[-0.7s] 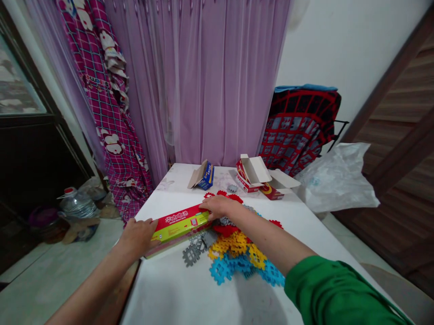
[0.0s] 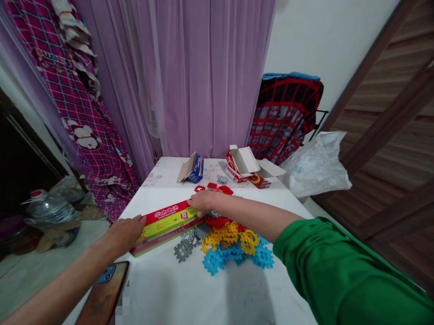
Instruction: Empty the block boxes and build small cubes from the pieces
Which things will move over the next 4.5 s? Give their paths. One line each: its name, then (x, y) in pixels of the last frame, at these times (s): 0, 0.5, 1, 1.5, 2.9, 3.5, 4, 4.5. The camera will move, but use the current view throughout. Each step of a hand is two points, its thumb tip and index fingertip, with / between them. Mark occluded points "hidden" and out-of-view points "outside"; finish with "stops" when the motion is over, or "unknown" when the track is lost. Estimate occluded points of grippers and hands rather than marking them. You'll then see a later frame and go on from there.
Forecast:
red and lime cardboard box: (167, 225) (164, 227) (164, 221) (166, 222) (165, 226) (202, 189) (215, 183) (217, 176)
left hand: (144, 237)/(146, 226) (140, 222)/(144, 217) (126, 210)/(126, 206) (140, 220)/(143, 213) (129, 223)/(126, 232) (171, 187)/(169, 184) (182, 196)/(181, 187) (183, 191)/(182, 181)
right hand: (199, 217)/(192, 207) (198, 212)/(190, 203) (191, 186)/(192, 191) (192, 185)/(189, 177) (195, 196)/(194, 195) (229, 177)/(227, 176) (243, 186)/(239, 180) (245, 179)/(242, 174)

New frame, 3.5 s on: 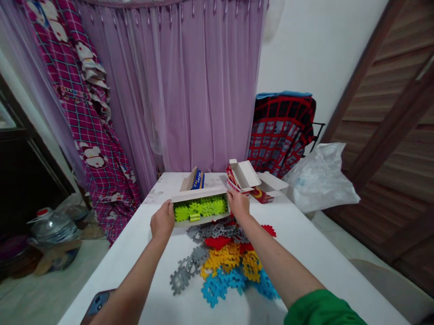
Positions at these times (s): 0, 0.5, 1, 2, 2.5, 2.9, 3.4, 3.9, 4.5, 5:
red and lime cardboard box: (201, 208) (213, 202) (214, 195) (202, 196) (150, 197) (157, 195) (165, 193) stops
pile of colorful plastic block pieces: (220, 259) (220, 259) (220, 259) (220, 259) (220, 259) (220, 259) (218, 246) (223, 250) (221, 246) (219, 240)
left hand: (171, 205)/(170, 202) (182, 215)/(181, 205) (183, 209)/(182, 199) (171, 203)/(170, 197) (124, 198)/(119, 200) unknown
right hand: (229, 194)/(228, 192) (244, 203)/(240, 197) (246, 196)/(242, 191) (230, 183)/(226, 180) (208, 198)/(204, 197) (230, 219)/(224, 219) (223, 233)/(226, 221) (232, 240)/(229, 221) (221, 234)/(214, 211) (228, 201)/(226, 197)

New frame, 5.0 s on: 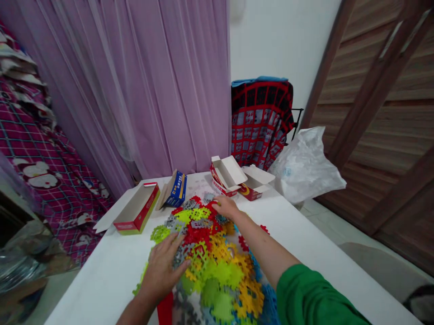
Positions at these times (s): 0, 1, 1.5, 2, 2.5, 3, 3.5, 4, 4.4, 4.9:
pile of colorful plastic block pieces: (203, 257) (203, 255) (203, 265) (195, 269) (189, 252) (188, 246) (191, 248) (187, 252) stops
gray square block piece: hidden hidden hidden hidden hidden hidden hidden (202, 300) (206, 299) (267, 251)
long red block piece: (165, 309) (165, 309) (170, 317) (164, 311) (152, 302) (156, 281) (156, 284) (158, 293) stops
left hand: (185, 259)/(184, 237) (183, 240)/(180, 225) (175, 315)/(172, 274) outside/(203, 298) (184, 315)/(187, 286) (189, 306)/(181, 274) (185, 306)/(190, 298) (192, 307)/(193, 304) (200, 308)/(202, 309) (180, 320)/(184, 313)
right hand: (212, 205)/(210, 200) (198, 211)/(200, 206) (242, 240)/(244, 227) (224, 288)/(215, 256) (224, 260)/(220, 245) (217, 289)/(210, 274) (245, 280)/(235, 272) (209, 310)/(208, 283) (207, 317)/(210, 287) (276, 257)/(269, 243)

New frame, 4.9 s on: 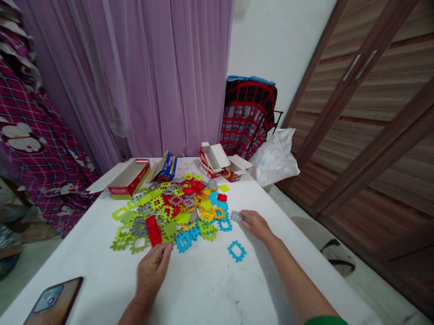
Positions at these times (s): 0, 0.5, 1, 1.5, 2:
pile of colorful plastic block pieces: (174, 210) (175, 211) (164, 219) stops
long red block piece: (154, 230) (153, 231) (161, 234) (163, 232) (164, 232)
left hand: (170, 249)/(171, 249) (160, 236)/(155, 226) (160, 238)/(162, 232) (158, 237)/(160, 230) (156, 237)/(157, 230)
right hand: (243, 220)/(239, 211) (214, 229)/(216, 216) (181, 227)/(182, 217) (228, 213)/(232, 208) (243, 218)/(238, 204)

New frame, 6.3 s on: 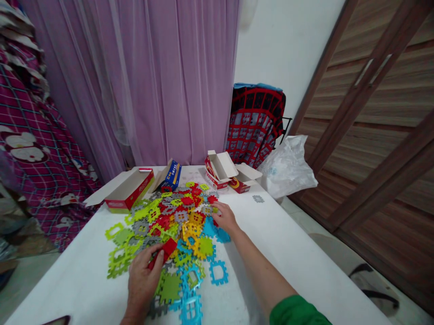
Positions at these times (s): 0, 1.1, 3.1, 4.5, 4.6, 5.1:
gray square block piece: (210, 209) (236, 220) (231, 208) (224, 200) stops
right hand: (212, 215)/(210, 207) (234, 224)/(241, 221) (233, 212)/(238, 206) (225, 204)/(228, 202) stops

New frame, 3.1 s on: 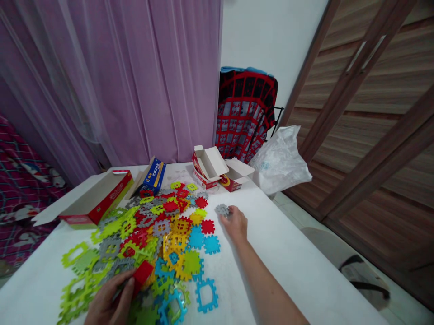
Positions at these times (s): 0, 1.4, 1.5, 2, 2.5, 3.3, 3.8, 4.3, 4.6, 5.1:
gray square block piece: (222, 210) (214, 202) stops
small red square block piece: (207, 227) (207, 227) (207, 227) (207, 227) (207, 227) (207, 227) (207, 227) (209, 226) (215, 218) (224, 219)
right hand: (224, 215)/(229, 208) (215, 206)/(218, 204) (214, 206)/(218, 204) (214, 207)/(218, 204) (222, 206)/(222, 203) (214, 207)/(218, 204) (210, 233)/(209, 220) (210, 232)/(210, 222) (219, 219)/(218, 220) (223, 219)/(233, 212)

